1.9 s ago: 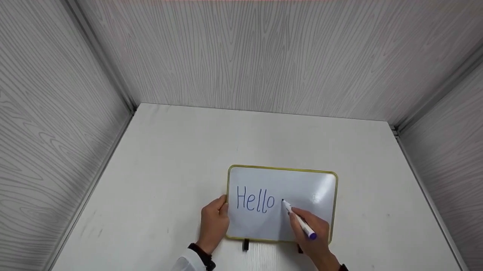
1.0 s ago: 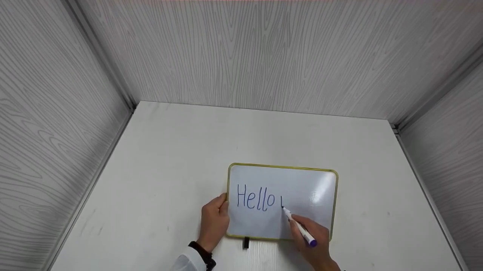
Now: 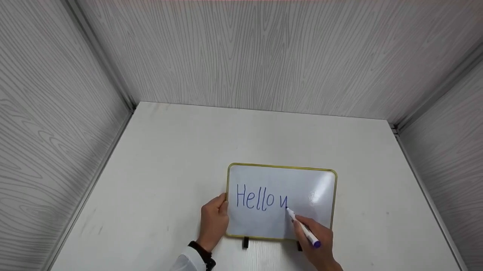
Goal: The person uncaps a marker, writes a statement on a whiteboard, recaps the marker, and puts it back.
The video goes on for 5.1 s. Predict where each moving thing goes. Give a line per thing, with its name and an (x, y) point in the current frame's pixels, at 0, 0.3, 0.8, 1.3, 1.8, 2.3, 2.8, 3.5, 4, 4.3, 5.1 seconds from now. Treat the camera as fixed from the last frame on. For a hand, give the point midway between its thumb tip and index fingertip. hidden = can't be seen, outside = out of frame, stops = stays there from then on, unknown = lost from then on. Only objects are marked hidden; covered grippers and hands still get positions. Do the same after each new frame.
white marker with purple end: (303, 227) (307, 222) (312, 220) (310, 222) (312, 228) (313, 219) (319, 221) (319, 229) (320, 225) (323, 221) (330, 213)
right hand: (293, 217) (297, 212) (302, 210) (299, 212) (302, 218) (304, 209) (308, 209) (308, 217) (310, 214) (313, 210) (319, 202)

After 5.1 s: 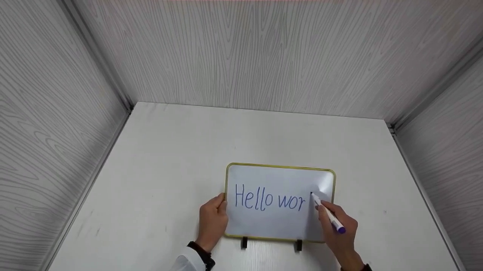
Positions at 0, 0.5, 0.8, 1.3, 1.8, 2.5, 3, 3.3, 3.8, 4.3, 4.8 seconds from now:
white marker with purple end: (328, 213) (325, 224) (323, 231) (327, 233) (333, 226) (331, 231) (339, 214) (340, 213) (335, 224) (335, 233) (349, 228)
right hand: (317, 202) (314, 212) (312, 218) (316, 220) (322, 213) (319, 217) (329, 202) (328, 202) (324, 212) (324, 220) (337, 214)

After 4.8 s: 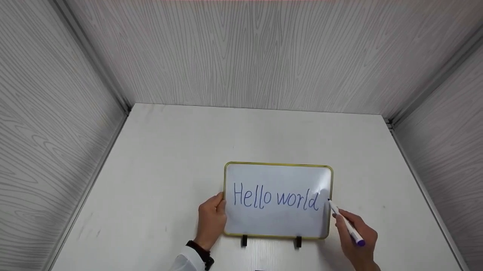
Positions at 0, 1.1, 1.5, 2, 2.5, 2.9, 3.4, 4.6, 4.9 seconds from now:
white marker with purple end: (347, 224) (341, 216) (339, 227) (341, 236) (338, 233) (340, 236) (346, 228) (323, 235) (320, 237)
left hand: (224, 194) (224, 194) (225, 194) (224, 194) (224, 195) (224, 195) (221, 193) (260, 267) (260, 269)
right hand: (336, 210) (330, 205) (328, 215) (330, 223) (327, 221) (328, 223) (335, 220) (316, 227) (310, 229)

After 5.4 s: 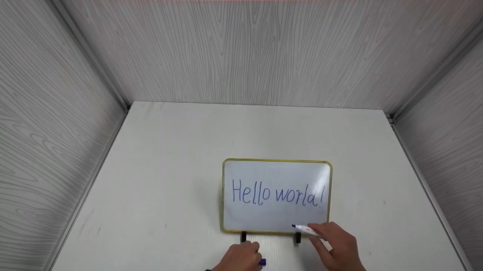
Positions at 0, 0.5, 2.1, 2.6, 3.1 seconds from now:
white marker with purple end: (317, 233) (309, 235) (290, 239) (290, 240) hidden
purple marker cap: (261, 262) (263, 234) (272, 237) (275, 238) hidden
left hand: (256, 261) (263, 233) (274, 237) (276, 237) unknown
right hand: (306, 226) (299, 228) (281, 235) (282, 235) unknown

